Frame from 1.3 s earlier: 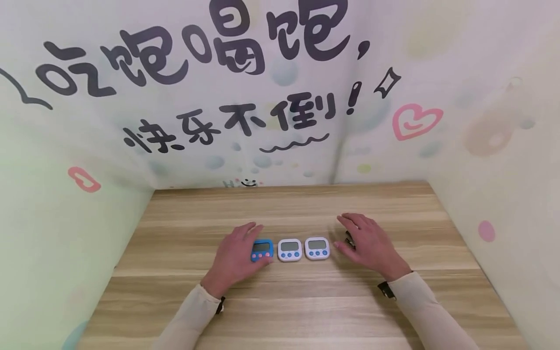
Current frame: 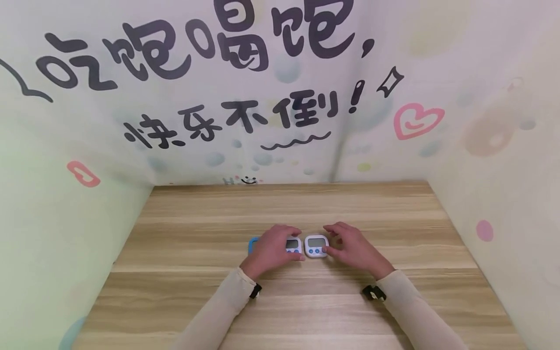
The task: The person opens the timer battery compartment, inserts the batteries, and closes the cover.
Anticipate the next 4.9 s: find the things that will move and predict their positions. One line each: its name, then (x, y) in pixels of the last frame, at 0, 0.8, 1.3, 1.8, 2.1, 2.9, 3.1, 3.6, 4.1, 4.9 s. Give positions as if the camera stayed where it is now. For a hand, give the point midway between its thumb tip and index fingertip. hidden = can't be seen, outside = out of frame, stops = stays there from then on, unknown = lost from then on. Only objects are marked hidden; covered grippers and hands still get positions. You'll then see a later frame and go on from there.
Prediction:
white digital timer with blue buttons: (317, 246) (317, 246) (317, 245) (316, 243) (312, 240) (292, 237) stops
left hand: (301, 245) (308, 248) (309, 246) (309, 242) (304, 240) (285, 238) (282, 237) (277, 235) (284, 234) (282, 236)
right hand: (322, 239) (321, 247) (323, 245) (323, 242) (317, 240) (297, 238) stops

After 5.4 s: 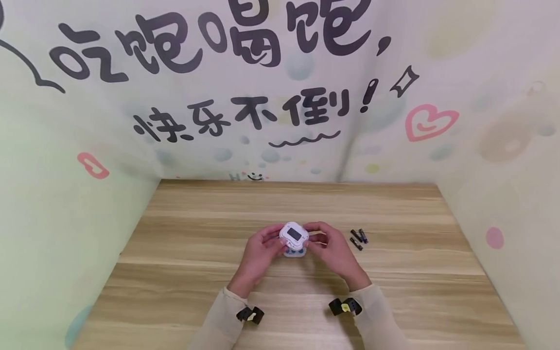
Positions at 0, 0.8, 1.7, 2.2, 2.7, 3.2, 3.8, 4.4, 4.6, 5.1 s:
white plastic battery cover: (301, 230) (304, 241) (305, 240) (307, 239) (311, 237) (321, 255) (322, 267) stops
right hand: (302, 236) (297, 242) (299, 234) (301, 232) (309, 235) (317, 250) (319, 262) (321, 260) (327, 253) (356, 236)

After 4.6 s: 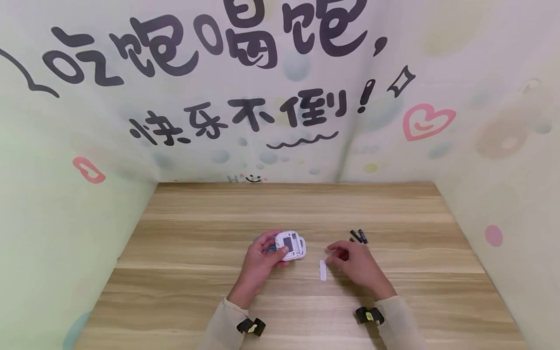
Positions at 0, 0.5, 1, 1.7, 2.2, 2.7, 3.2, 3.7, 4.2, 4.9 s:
black AAA battery: (353, 240) (353, 240) (352, 241) (346, 241) (324, 241) (306, 246) stops
right hand: (326, 254) (355, 236) (354, 246) (348, 245) (325, 246) (309, 250) (304, 253) (301, 250) stops

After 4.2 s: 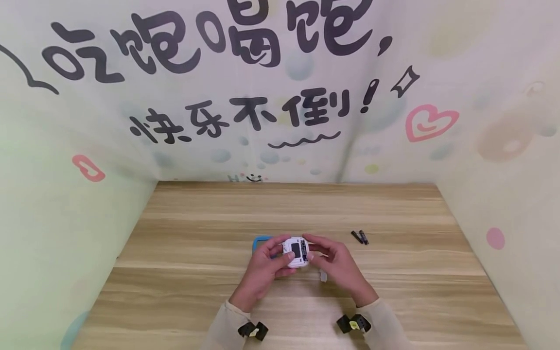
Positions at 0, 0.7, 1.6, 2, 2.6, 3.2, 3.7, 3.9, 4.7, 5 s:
white plastic battery cover: (324, 276) (324, 276) (324, 276) (324, 276) (325, 269) (322, 268) (320, 259) (317, 256) (305, 254) (305, 256)
right hand: (304, 245) (303, 248) (306, 248) (315, 251) (319, 271) (318, 269) (317, 258) (314, 253) (303, 250) (302, 251)

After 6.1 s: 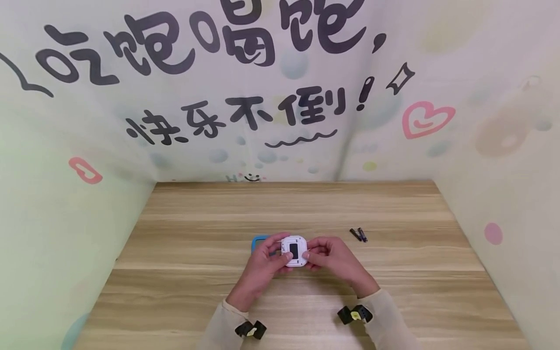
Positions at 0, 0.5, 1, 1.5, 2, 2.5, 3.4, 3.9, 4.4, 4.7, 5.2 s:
white digital timer with blue buttons: (294, 251) (294, 250) (295, 244) (295, 246) (308, 243) (320, 238) (323, 244) stops
left hand: (290, 244) (290, 244) (289, 240) (291, 243) (301, 244) (315, 237) (319, 246) (317, 244) (294, 241) (287, 245) (287, 248)
right hand: (301, 253) (301, 250) (303, 242) (301, 244) (309, 243) (322, 238) (326, 243) (324, 240) (307, 237) (297, 241) (297, 247)

